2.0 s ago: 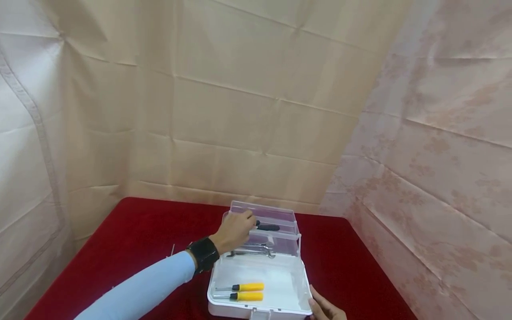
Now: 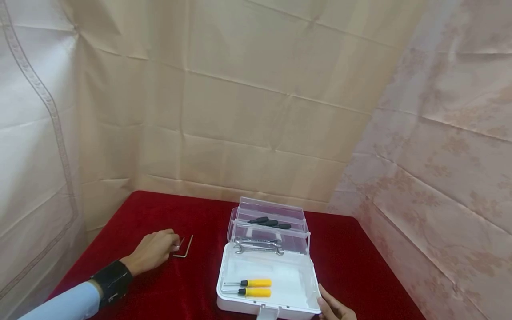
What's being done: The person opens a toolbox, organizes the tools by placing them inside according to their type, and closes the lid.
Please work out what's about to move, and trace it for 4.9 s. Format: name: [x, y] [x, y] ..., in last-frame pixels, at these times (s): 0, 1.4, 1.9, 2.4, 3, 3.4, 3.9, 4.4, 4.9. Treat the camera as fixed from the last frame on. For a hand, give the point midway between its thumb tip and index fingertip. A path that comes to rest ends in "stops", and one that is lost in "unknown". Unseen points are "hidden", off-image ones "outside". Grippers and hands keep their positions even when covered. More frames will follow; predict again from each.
metal hex key: [180, 244] [188, 234] [200, 227] [208, 217] [216, 213] [218, 210] [226, 206] [234, 204] [243, 202]
left hand: [177, 249] [191, 233] [197, 226] [204, 217] [212, 213] [213, 210] [222, 207] [230, 203] [240, 201]

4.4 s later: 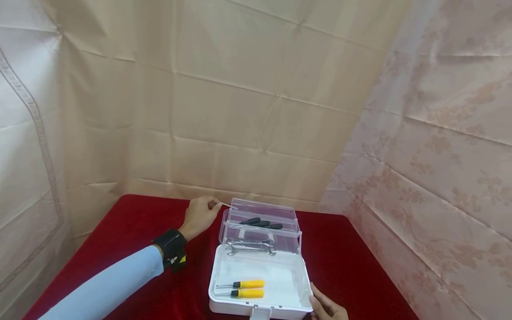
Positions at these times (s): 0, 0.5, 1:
metal hex key: [226, 205] [235, 204] [238, 203]
left hand: [222, 204] [232, 203] [236, 201]

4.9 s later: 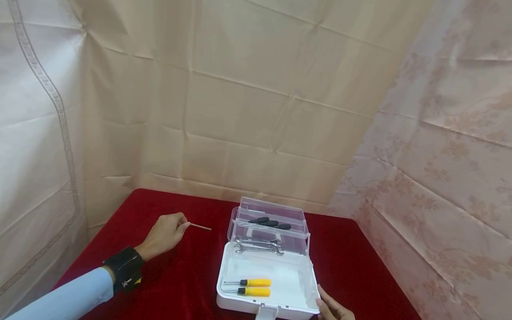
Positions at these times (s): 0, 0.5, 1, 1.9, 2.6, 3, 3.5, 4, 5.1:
metal hex key: [197, 226] [201, 218] [206, 210] [216, 205] [227, 202] [237, 203] [246, 202] [251, 202] [254, 204]
left hand: [189, 225] [191, 220] [198, 212] [208, 207] [221, 203] [231, 201] [242, 204] [247, 201] [251, 200]

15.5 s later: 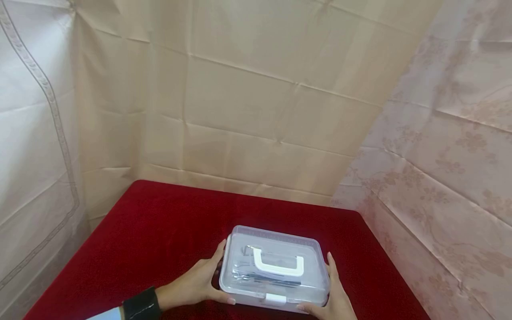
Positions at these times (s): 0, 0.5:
right hand: [311, 278] [303, 287]

